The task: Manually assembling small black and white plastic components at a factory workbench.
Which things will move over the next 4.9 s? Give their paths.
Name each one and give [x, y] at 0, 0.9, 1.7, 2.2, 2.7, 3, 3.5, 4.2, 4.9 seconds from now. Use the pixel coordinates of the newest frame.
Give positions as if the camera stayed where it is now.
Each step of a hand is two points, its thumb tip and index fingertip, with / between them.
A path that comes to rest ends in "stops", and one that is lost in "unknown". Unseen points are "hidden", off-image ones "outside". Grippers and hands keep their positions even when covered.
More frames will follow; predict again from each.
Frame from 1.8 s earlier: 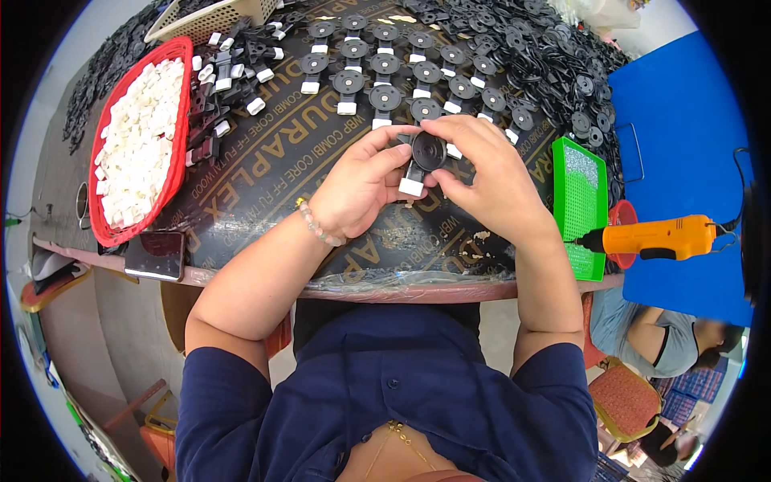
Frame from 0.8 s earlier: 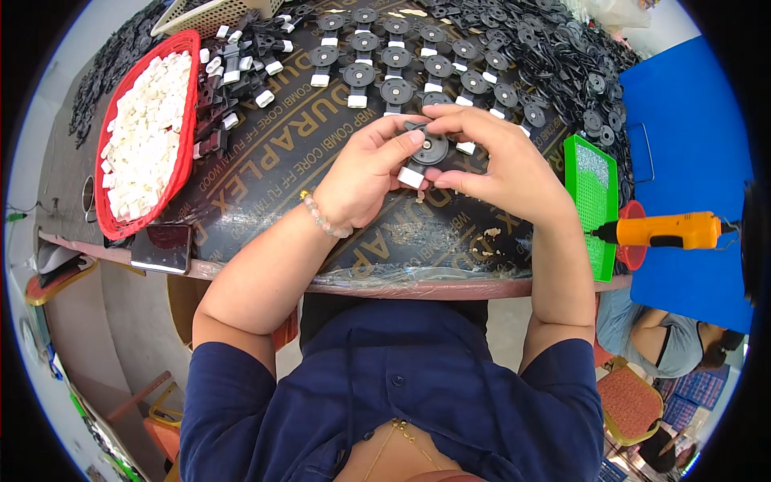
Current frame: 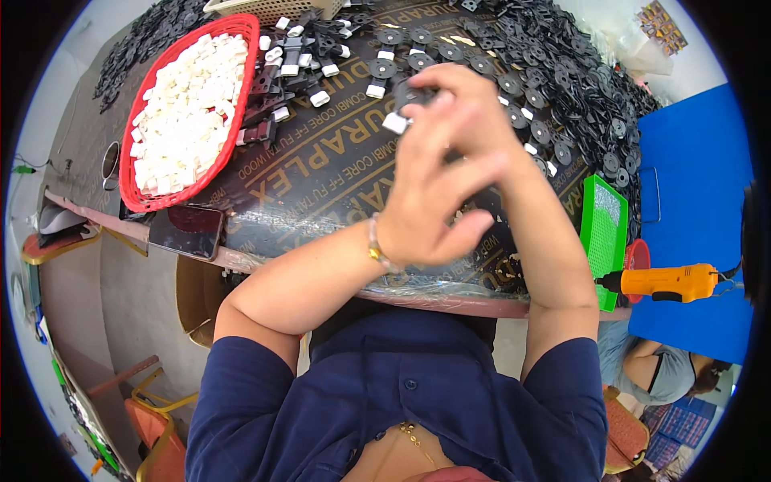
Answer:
black plastic wheel: [416, 96] hidden [373, 105] stops
black bracket with white tip: [399, 116] [367, 124] stops
black bracket with white tip: hidden [364, 77] [470, 192] [480, 194] [487, 202] [486, 205] [478, 209] [473, 196] [473, 193]
small metal bearing: hidden hidden hidden [543, 249] [553, 224] [494, 199] hidden hidden hidden
left hand: [484, 207]/[492, 147] [459, 167]/[381, 82] [465, 172]/[463, 150] [473, 189]/[478, 166] [481, 199]/[485, 173] [484, 206]/[489, 179] [486, 201]/[489, 186] [479, 190]/[483, 175] [475, 184]/[479, 168]
right hand: [413, 109]/[416, 83] [381, 75]/[384, 72] [552, 262]/[555, 260] [548, 259]/[552, 256] [555, 229]/[554, 226] [505, 205]/[502, 199] [597, 152]/[599, 142] [608, 102]/[618, 94] [616, 155]/[624, 155]

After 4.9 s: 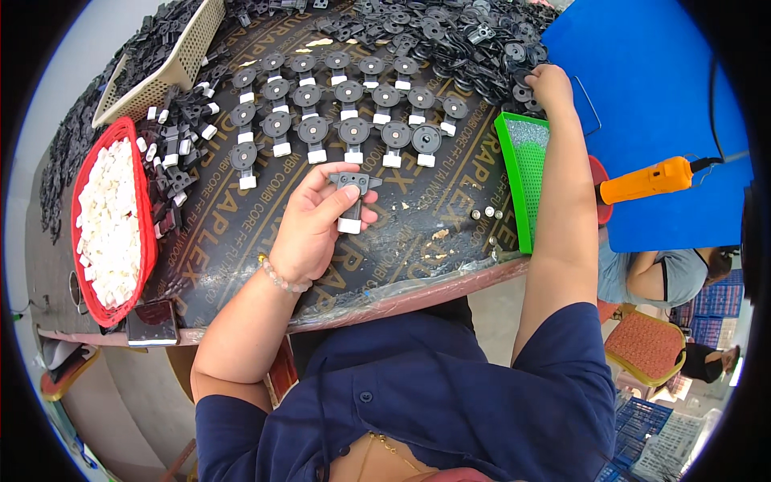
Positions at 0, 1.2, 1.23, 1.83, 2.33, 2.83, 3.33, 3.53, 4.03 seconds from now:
black bracket with white tip: [352, 199] [360, 198] [358, 198] [343, 194] [304, 156] [276, 188] stops
black plastic wheel: [525, 92] [356, 173] [356, 173] [344, 171] [318, 134] [293, 152] [272, 167] stops
black bracket with white tip: hidden hidden hidden hidden hidden hidden [195, 243] [228, 232] [357, 198]
left hand: [353, 188]/[356, 168] [342, 178]/[355, 159] [340, 177]/[353, 158] [327, 169]/[341, 150] [359, 229]/[351, 178] [388, 259]/[406, 247] [370, 271]/[384, 256] [329, 198]/[326, 131] [367, 209]/[353, 173]
right hand: [524, 80]/[532, 77] [377, 192]/[353, 149] [373, 193]/[350, 153] [364, 190]/[334, 152] [340, 154]/[315, 113] [242, 190]/[225, 161] [218, 239]/[218, 229] [325, 177]/[317, 158] [483, 217]/[484, 211]

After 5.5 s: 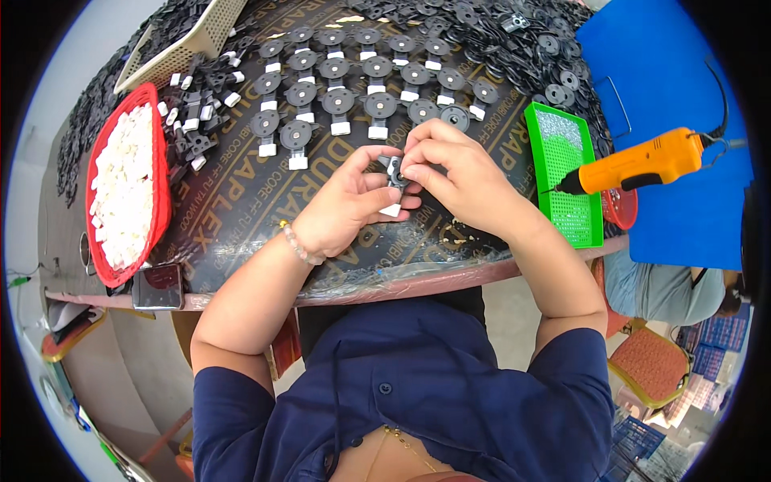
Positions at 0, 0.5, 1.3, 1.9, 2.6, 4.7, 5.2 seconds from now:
black bracket with white tip: [393, 183] [383, 192] [368, 165] [377, 165] [417, 172] [483, 139] [483, 139]
black plastic wheel: hidden hidden [450, 185] [442, 173] [424, 149] hidden hidden
small metal bearing: [400, 172] [388, 166] [369, 157] [379, 155] hidden hidden hidden
left hand: [399, 190]/[401, 156] [389, 180]/[393, 165] [354, 150]/[369, 137] [363, 150]/[377, 136] [377, 169]/[391, 144] unknown
right hand: [413, 173]/[412, 168] [535, 116]/[539, 105] [468, 195]/[439, 168] [445, 193]/[438, 157] [438, 170]/[422, 124] [468, 129]/[456, 96] [461, 131]/[462, 100]

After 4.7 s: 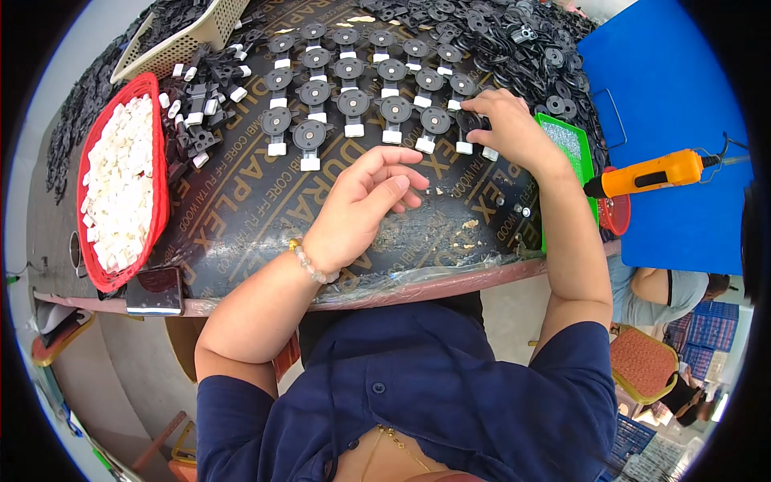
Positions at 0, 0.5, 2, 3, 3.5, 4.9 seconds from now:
small metal bearing: hidden hidden hidden [501, 195] [417, 177] [398, 165]
right hand: [476, 137]/[466, 104] [470, 138]/[472, 108] [360, 125]/[351, 121] [509, 198]/[510, 191] [432, 172]/[427, 168] [461, 212]/[465, 188]

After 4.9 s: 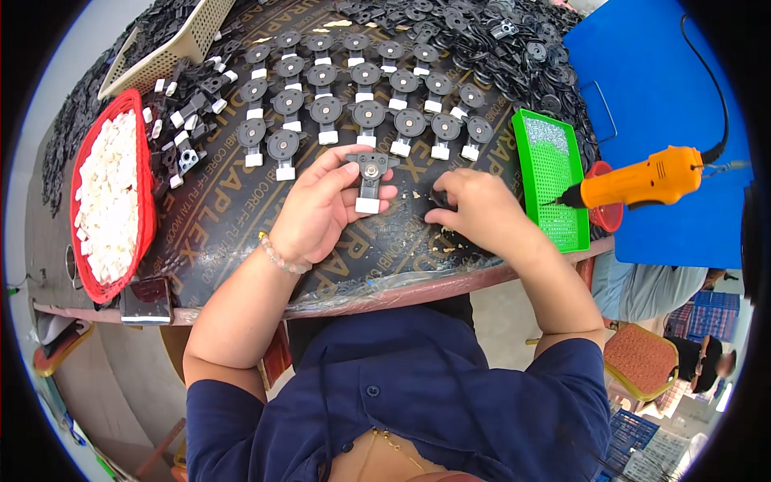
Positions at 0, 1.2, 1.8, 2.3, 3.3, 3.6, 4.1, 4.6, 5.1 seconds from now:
black bracket with white tip: [370, 181] [368, 191] [458, 62] hidden hidden [452, 78] stops
black plastic wheel: [441, 200] [370, 167] [470, 46] [452, 41] [456, 64] stops
black bracket with white tip: hidden hidden hidden hidden [365, 158] [356, 163] [377, 187] [387, 196] [371, 204]
small metal bearing: hidden hidden hidden hidden hidden hidden [482, 195] [410, 191] hidden
left hand: [354, 165]/[372, 150] [348, 163]/[367, 147] [353, 161]/[373, 145] [365, 165]/[387, 152] [369, 184]/[363, 116] [360, 174]/[351, 133] [373, 190]/[382, 158] [385, 201]/[390, 167] [379, 193]/[384, 177]
right hand: [441, 215]/[444, 190] [382, 185]/[371, 147] [466, 52]/[473, 34] [449, 47]/[451, 27] [385, 179]/[379, 157] [498, 197]/[499, 188] [488, 197]/[489, 192] [419, 191]/[418, 189] [519, 123]/[521, 116]

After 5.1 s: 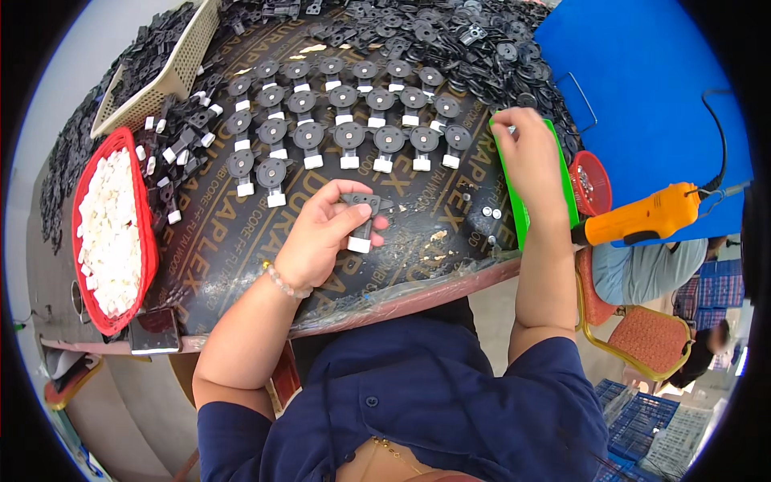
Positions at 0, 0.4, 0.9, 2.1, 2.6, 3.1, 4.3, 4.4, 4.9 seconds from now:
black bracket with white tip: [361, 219] [358, 214] [365, 208] [342, 184] [340, 182] [344, 184] [357, 208] [355, 206] [346, 197]
black plastic wheel: hidden [531, 96] [442, 191] [385, 187] [392, 198] [399, 221] [358, 182] [358, 180] [343, 169]
left hand: [367, 208]/[372, 192] [365, 203]/[368, 188] [364, 197]/[370, 183] [324, 173]/[339, 157] [320, 172]/[337, 155] [323, 173]/[340, 156] [337, 179]/[354, 161] [336, 178]/[352, 159] [325, 171]/[339, 147]
right hand: [498, 125]/[499, 118] [535, 97]/[538, 91] [452, 201]/[458, 193] [383, 195]/[404, 177] [398, 206]/[394, 187] [418, 219]/[400, 196] [362, 206]/[353, 161] [362, 205]/[350, 161] [347, 197]/[332, 149]

